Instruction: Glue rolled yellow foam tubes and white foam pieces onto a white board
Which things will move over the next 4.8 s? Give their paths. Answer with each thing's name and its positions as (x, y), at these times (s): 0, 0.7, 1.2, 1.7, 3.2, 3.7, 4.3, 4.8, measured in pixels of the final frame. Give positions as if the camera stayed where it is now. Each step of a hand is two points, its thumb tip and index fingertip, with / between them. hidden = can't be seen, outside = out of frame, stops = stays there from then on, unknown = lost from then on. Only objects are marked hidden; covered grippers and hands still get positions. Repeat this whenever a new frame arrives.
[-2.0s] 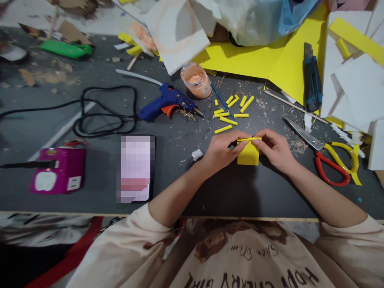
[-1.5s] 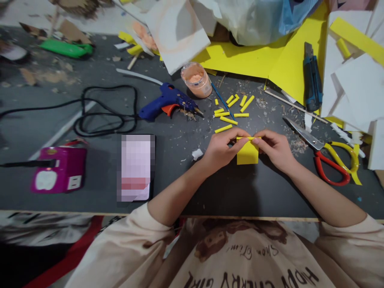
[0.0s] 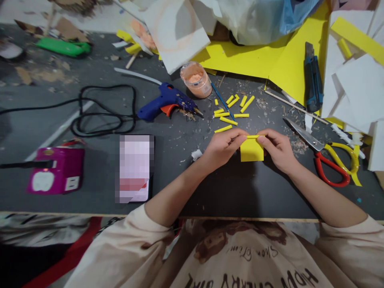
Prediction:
small yellow foam piece: (252, 148) (253, 146) (266, 142) (264, 145) (260, 146) (260, 146) (258, 145) (258, 143)
left hand: (246, 136)/(249, 141) (248, 137)/(249, 140) (261, 148)/(251, 151) (256, 160)/(258, 133) (253, 157)/(255, 135) (251, 157)/(255, 139) (257, 157)/(255, 136) (252, 152)/(255, 135)
right hand: (257, 137)/(253, 143) (256, 137)/(255, 140) (257, 138)/(254, 140) (255, 140)/(250, 145) (251, 144)/(244, 148) (247, 149)/(254, 154) (250, 145)/(252, 156) (247, 147)/(251, 154)

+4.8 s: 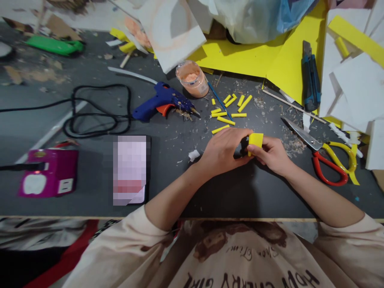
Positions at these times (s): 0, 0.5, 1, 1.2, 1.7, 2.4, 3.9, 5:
small yellow foam piece: (256, 143) (251, 143) (256, 137) (253, 141) (249, 139) (246, 136) (248, 135) (254, 126)
blue hot glue gun: (164, 98) (164, 98) (164, 98) (164, 98) (164, 98) (164, 98) (138, 69) (208, 119)
left hand: (250, 152)/(252, 134) (246, 139)/(244, 143) (247, 141)/(244, 146) (250, 148)/(244, 152) (253, 147)/(247, 153) (253, 146)/(246, 150) (158, 107)/(128, 63) (204, 131)/(199, 127)
right hand: (244, 147)/(249, 154) (246, 148)/(250, 157) (257, 137)/(260, 148) (253, 140)/(260, 150) (254, 145)/(250, 125) (242, 153)/(247, 126) (244, 152)/(253, 126) (252, 140)/(259, 116)

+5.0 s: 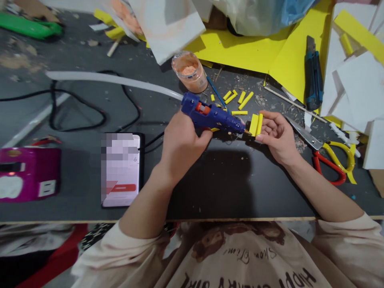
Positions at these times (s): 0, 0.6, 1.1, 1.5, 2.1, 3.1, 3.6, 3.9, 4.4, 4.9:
small yellow foam piece: (256, 125) (250, 133) (248, 137) (253, 131) (253, 130) (249, 137) (249, 136) (250, 133) (246, 134) (248, 141)
blue hot glue gun: (207, 117) (206, 114) (203, 111) (205, 113) (205, 113) (172, 94) (162, 94) stops
left hand: (203, 129)/(198, 125) (202, 125)/(197, 123) (199, 123)/(193, 120) (201, 124)/(197, 119) (201, 125)/(199, 120) (176, 115)/(158, 96) (194, 107)/(181, 77) (261, 146)/(243, 116) (252, 141)/(238, 116) (252, 147)/(245, 124)
right hand: (254, 139)/(260, 115) (247, 149)/(255, 121) (245, 154)/(252, 127) (249, 147)/(260, 119) (249, 147)/(261, 118) (246, 155)/(252, 126) (247, 154)/(254, 124) (249, 150)/(254, 125) (244, 151)/(252, 122) (248, 143)/(250, 142)

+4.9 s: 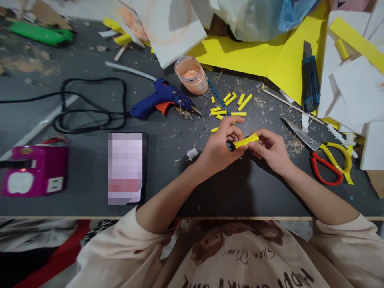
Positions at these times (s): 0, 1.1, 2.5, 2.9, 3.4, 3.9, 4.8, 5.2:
left hand: (250, 147)/(243, 125) (255, 143)/(241, 143) (253, 144)/(244, 142) (249, 143)/(236, 111) (250, 142)/(229, 103) (251, 146)/(239, 111) (250, 143)/(237, 110) (251, 143)/(244, 142)

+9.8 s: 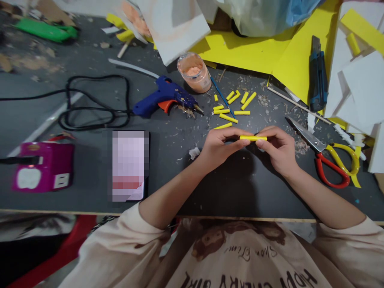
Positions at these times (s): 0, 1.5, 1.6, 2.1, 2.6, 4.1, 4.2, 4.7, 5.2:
left hand: (254, 142)/(252, 139) (255, 142)/(246, 141) (255, 142)/(247, 141) (254, 144)/(246, 142) (253, 145)/(247, 145) (249, 137)/(242, 135) (251, 138)/(244, 136) (253, 142)/(252, 136) (254, 143)/(255, 138)
right hand: (255, 141)/(256, 141) (254, 142)/(250, 136) (254, 142)/(248, 137) (255, 143)/(249, 138) (255, 143)/(248, 139) (272, 130)/(268, 119) (263, 137)/(258, 123) (255, 142)/(252, 133) (255, 142)/(257, 139)

